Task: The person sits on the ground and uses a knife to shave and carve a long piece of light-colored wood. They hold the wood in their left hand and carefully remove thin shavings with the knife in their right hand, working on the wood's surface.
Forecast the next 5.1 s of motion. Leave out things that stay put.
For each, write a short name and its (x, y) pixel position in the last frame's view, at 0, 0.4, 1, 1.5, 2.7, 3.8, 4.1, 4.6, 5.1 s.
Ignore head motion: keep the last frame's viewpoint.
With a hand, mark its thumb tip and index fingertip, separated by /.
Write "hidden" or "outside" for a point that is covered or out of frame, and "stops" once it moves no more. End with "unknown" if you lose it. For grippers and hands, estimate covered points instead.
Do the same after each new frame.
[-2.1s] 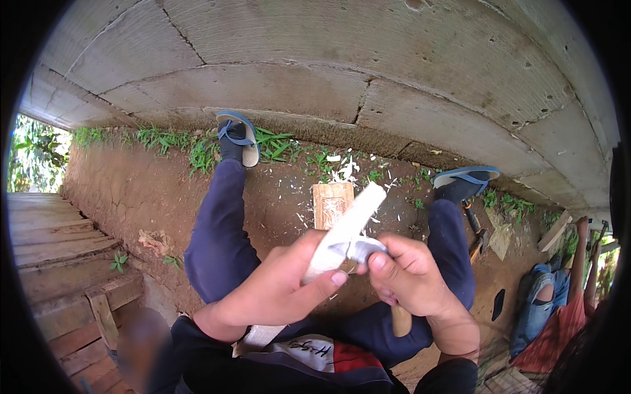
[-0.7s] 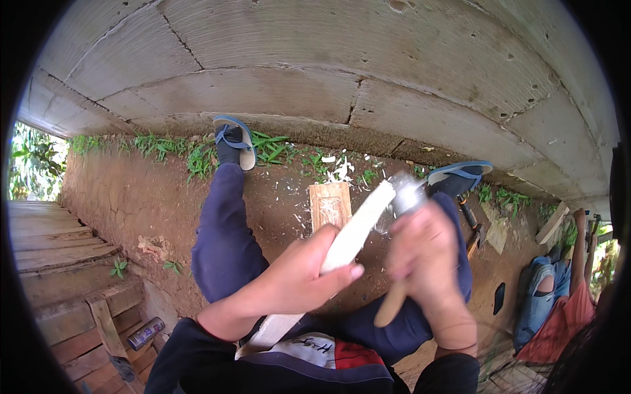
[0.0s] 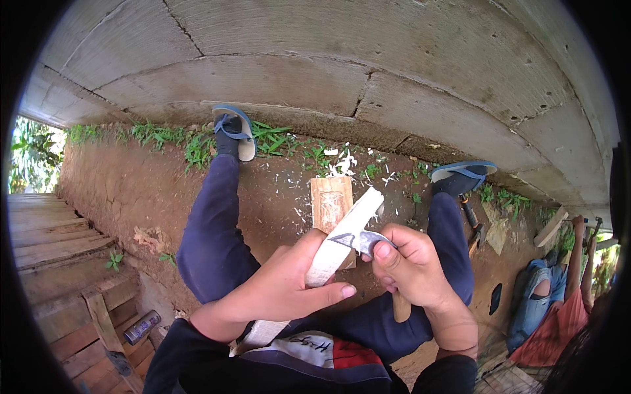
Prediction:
long pale wooden stick: (321, 266) (309, 266) (317, 272) (322, 281) (316, 183) (335, 206) (328, 216) (332, 213) (343, 210)
carving knife with wooden handle: (385, 256) (414, 244) (418, 216) (391, 227) (422, 155) (436, 154) (439, 158) (382, 218) (401, 218)
left hand: (349, 291)/(341, 249) (340, 277)/(336, 254) (336, 285)/(331, 246) (341, 296)/(337, 251) (313, 120)/(347, 147) (337, 178)/(357, 176) (340, 179)/(356, 174) (352, 217)/(342, 184) (344, 206)/(349, 190)
right hand: (376, 245)/(370, 264) (429, 222)/(411, 227) (402, 224)/(401, 201) (376, 238)/(382, 209) (412, 165)/(421, 128) (426, 149)/(434, 126) (429, 161)/(433, 128) (376, 232)/(381, 176) (387, 228)/(400, 192)

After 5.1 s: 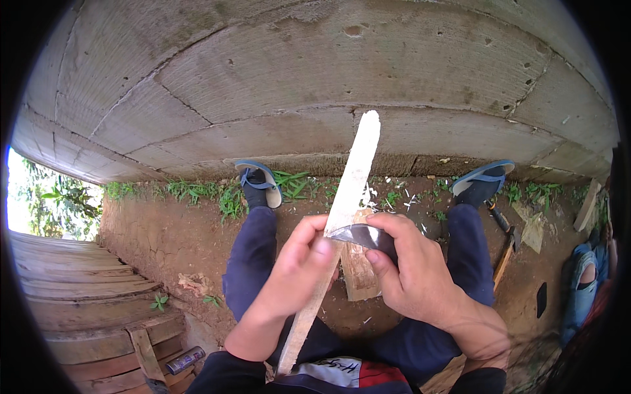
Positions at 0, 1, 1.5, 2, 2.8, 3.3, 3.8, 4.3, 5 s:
long pale wooden stick: (331, 242) (304, 252) (324, 251) (325, 251) (342, 261) (348, 258) (346, 267) (340, 271) (342, 273)
carving knife with wooden handle: (382, 243) (411, 244) (369, 258) (371, 249) (400, 210) (384, 225) (386, 222) (379, 253) (384, 249)
left hand: (326, 239)/(340, 224) (278, 239)/(334, 247) (321, 259)/(345, 234) (305, 240)/(334, 232) (327, 265)/(345, 251) (339, 254)/(353, 246) (339, 256)/(355, 247) (324, 256)/(351, 260) (329, 249)/(356, 262)
right hand: (372, 254)/(374, 220) (397, 252)/(399, 218) (364, 267)/(355, 239) (364, 270)/(348, 250) (399, 233)/(396, 209) (394, 235)/(381, 216) (385, 244)/(373, 227) (380, 254)/(370, 238) (389, 253)/(379, 237)

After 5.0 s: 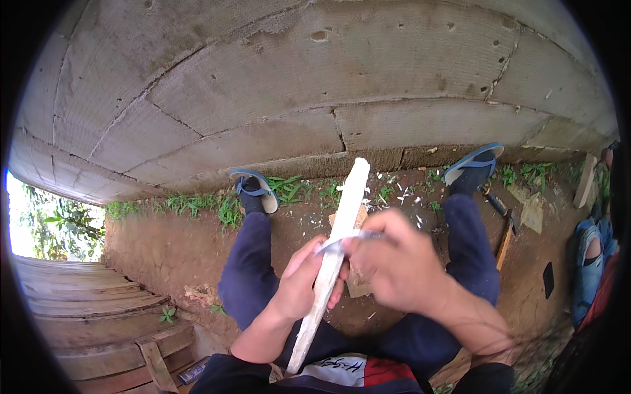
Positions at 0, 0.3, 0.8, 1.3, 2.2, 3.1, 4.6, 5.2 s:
carving knife with wooden handle: (367, 236) (392, 210) (375, 217) (367, 227) (360, 209) (351, 245) (361, 233) (344, 258)
left hand: (316, 242)/(345, 253) (319, 243)/(347, 256) (316, 246)/(344, 258) (317, 249)/(347, 259) (310, 256)/(328, 271) (306, 259)/(335, 265) (307, 249)/(324, 263) (307, 252)/(307, 252)
right hand: (373, 240)/(359, 225) (381, 238)/(370, 220) (371, 237)/(362, 221) (374, 229)/(366, 210) (359, 232)/(352, 217) (351, 250)/(346, 239) (353, 265)/(344, 251) (348, 265)/(343, 255)

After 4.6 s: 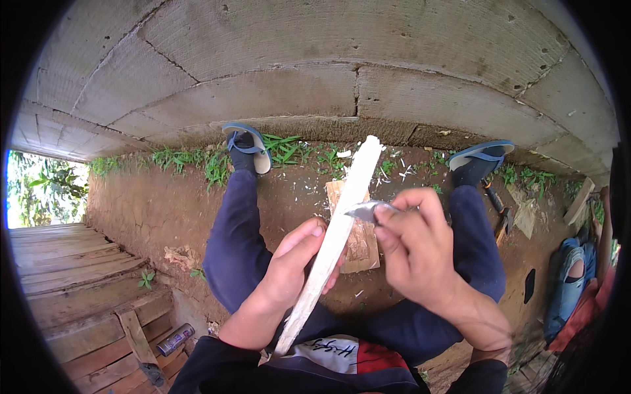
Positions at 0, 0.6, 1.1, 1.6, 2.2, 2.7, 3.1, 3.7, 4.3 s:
carving knife with wooden handle: (385, 213) (360, 239) (358, 228) (358, 218) (378, 205) (378, 206) (383, 208) (397, 191) (403, 183)
left hand: (316, 223)/(334, 242) (316, 227)/(315, 227) (314, 229)/(310, 228) (307, 222)/(309, 230) (319, 230)/(314, 229) (326, 227)/(330, 232) (327, 228)/(328, 237) (328, 228)/(333, 234) (330, 228)/(333, 239)
right hand: (370, 248)/(364, 233) (363, 248)/(361, 236) (357, 248)/(349, 233) (350, 247)/(344, 233) (363, 234)/(361, 214) (376, 235)/(373, 219) (384, 224)/(381, 208) (388, 221)/(384, 207) (393, 217)/(392, 205)

